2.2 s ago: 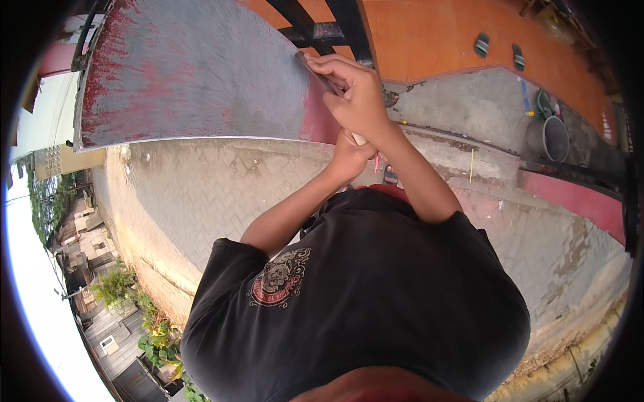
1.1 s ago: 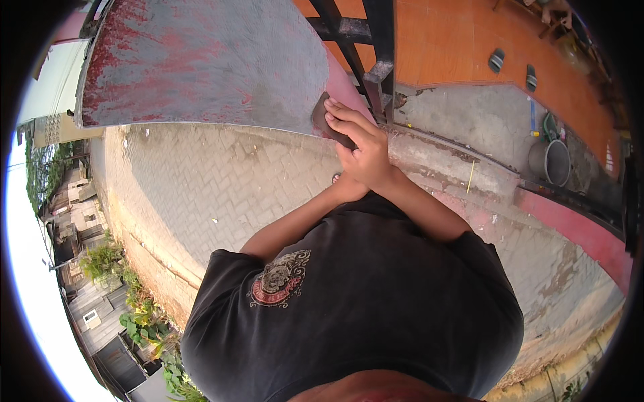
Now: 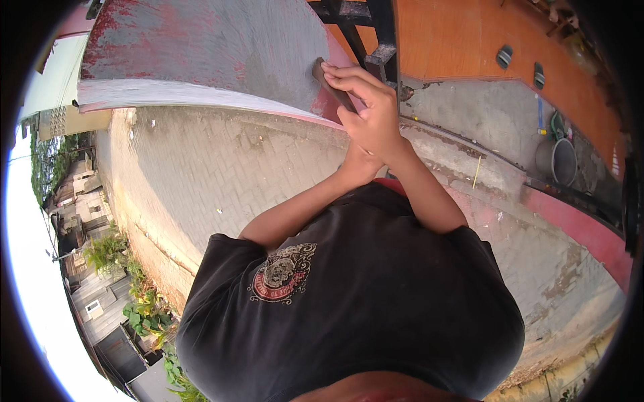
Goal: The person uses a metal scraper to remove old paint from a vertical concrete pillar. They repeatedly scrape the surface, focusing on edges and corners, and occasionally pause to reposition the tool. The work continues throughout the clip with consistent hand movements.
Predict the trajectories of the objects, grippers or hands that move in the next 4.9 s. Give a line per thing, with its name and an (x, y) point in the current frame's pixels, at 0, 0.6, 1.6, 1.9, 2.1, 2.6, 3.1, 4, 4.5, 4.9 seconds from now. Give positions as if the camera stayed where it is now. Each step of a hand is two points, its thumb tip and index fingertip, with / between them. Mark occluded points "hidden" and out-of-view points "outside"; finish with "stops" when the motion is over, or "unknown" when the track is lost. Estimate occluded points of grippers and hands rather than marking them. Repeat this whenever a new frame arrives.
metal scraper with wooden handle: (344, 99) (337, 125) (338, 124) (336, 113) (339, 126) (343, 133) (346, 123) (347, 127) (347, 118) (346, 98)
left hand: (390, 161)/(393, 142) (386, 174)/(393, 156) (390, 166)/(394, 148) (388, 163)/(393, 144) (389, 162)/(392, 143) (383, 176)/(389, 156) (383, 168)/(388, 149) (389, 167)/(392, 156) (387, 164)/(391, 145) (390, 152)/(392, 137)
right hand: (345, 109)/(332, 86) (335, 122)/(318, 107) (337, 124)/(322, 110) (336, 116)/(321, 99) (336, 121)/(320, 107) (343, 132)/(331, 112) (346, 126)/(333, 106) (346, 127)/(333, 105) (347, 117)/(333, 97) (348, 104)/(337, 83)

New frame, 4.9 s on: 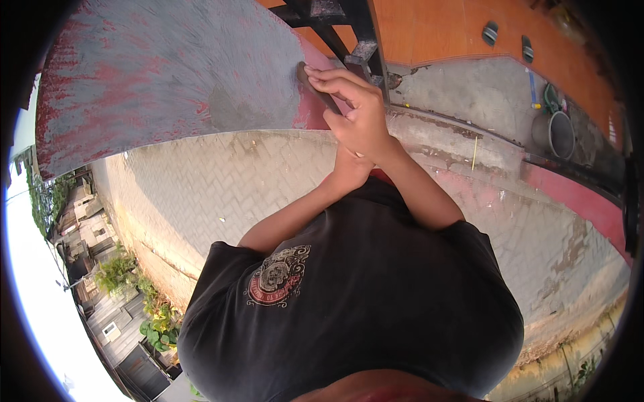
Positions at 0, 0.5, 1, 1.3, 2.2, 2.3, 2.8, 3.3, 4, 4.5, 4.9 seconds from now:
metal scraper with wooden handle: (329, 103) (328, 84) (328, 81) (321, 72) (359, 153) (373, 159) (404, 166) (290, 54) (392, 129) (441, 133) (410, 97)
left hand: (382, 151)/(382, 135) (383, 139)/(385, 125) (381, 131)/(383, 118) (378, 124)/(379, 106) (386, 192)/(386, 173) (390, 200)/(391, 180) (388, 230)/(392, 223) (383, 211)/(385, 208) (405, 191)/(406, 186) (424, 149)/(423, 143) (387, 95)/(392, 86)
right hand: (331, 110)/(316, 90) (330, 92)/(311, 71) (331, 81)/(310, 59) (321, 76)/(305, 51) (354, 173)/(348, 154) (360, 184)/(354, 170) (394, 182)/(398, 164) (306, 89)/(292, 42) (405, 146)/(387, 112) (449, 153)/(438, 124) (446, 114)/(422, 94)

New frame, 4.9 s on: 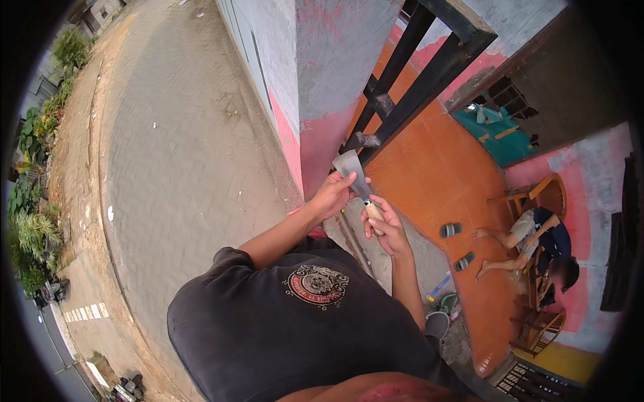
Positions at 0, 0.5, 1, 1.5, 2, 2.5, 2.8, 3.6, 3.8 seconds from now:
metal scraper with wooden handle: (361, 189) (353, 159) (330, 160) (326, 159) (328, 158) (322, 164) (324, 164) (317, 167) (333, 180)
left hand: (352, 174)/(360, 174) (341, 147)/(347, 146) (312, 145)/(320, 147) (310, 141)/(314, 143) (310, 138)/(317, 140) (304, 147)/(308, 147) (304, 145)/(310, 147) (296, 155)/(303, 153) (321, 172)/(324, 170)
right hand: (370, 218)/(369, 196) (371, 177)/(361, 168) (343, 166)/(337, 173) (335, 164)/(332, 177) (337, 160)/(329, 169) (333, 168)/(329, 177) (331, 166)/(328, 176) (329, 175)/(321, 182) (328, 181)/(323, 186)

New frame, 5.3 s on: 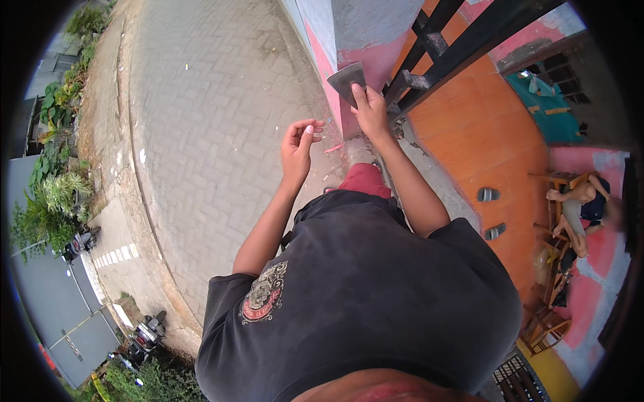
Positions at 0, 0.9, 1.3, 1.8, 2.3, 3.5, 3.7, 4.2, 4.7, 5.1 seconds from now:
metal scraper with wooden handle: (355, 96) (357, 102) (352, 105) (355, 104) (332, 85) (347, 95) (354, 107) (354, 101) stops
left hand: (310, 125)/(314, 121) (334, 79)/(336, 85) (336, 78)/(335, 87) (335, 80)/(334, 88) (308, 66)/(309, 76) (331, 74)/(328, 85) (341, 85)/(336, 94) (341, 81)/(339, 87) (339, 84)/(337, 90) (335, 82)/(333, 86)
right hand: (353, 83)/(348, 94) (374, 110)/(356, 100) (367, 112)/(355, 98) (367, 108)/(356, 101) (351, 91)/(334, 88) (365, 104)/(355, 93) (369, 112)/(355, 101) (369, 110)/(360, 98) (366, 111)/(358, 101) (362, 108)/(354, 99)

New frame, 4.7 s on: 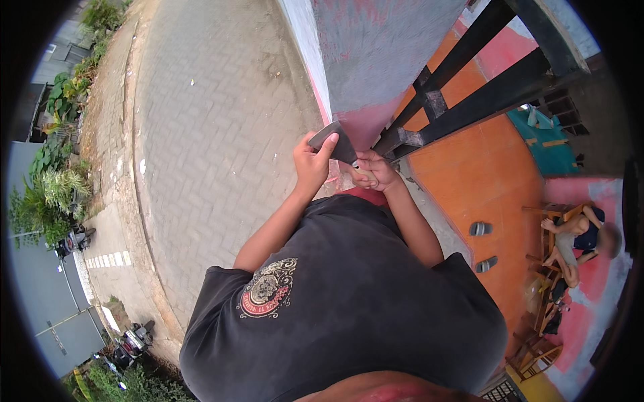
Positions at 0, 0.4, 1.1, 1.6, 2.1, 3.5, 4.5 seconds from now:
metal scraper with wooden handle: (347, 154) (344, 151) (341, 162) (335, 159) (337, 157) stops

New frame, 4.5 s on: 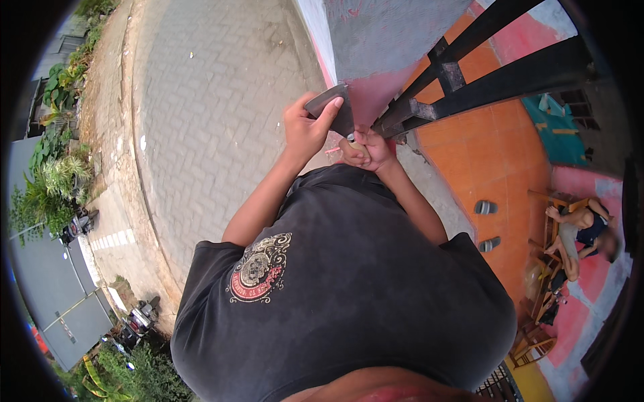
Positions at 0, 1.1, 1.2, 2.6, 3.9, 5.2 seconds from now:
metal scraper with wooden handle: (343, 124) (344, 127) (343, 124) (375, 119) (372, 118) (370, 118)
left hand: (338, 100)/(331, 105) (334, 101)/(330, 105) (333, 99)/(329, 103) (335, 91)/(341, 91) stops
right hand: (358, 133)/(351, 123) (359, 135)/(350, 124) (359, 133)/(350, 122) (392, 121)/(364, 117) (389, 121)/(363, 113) (384, 121)/(359, 114)

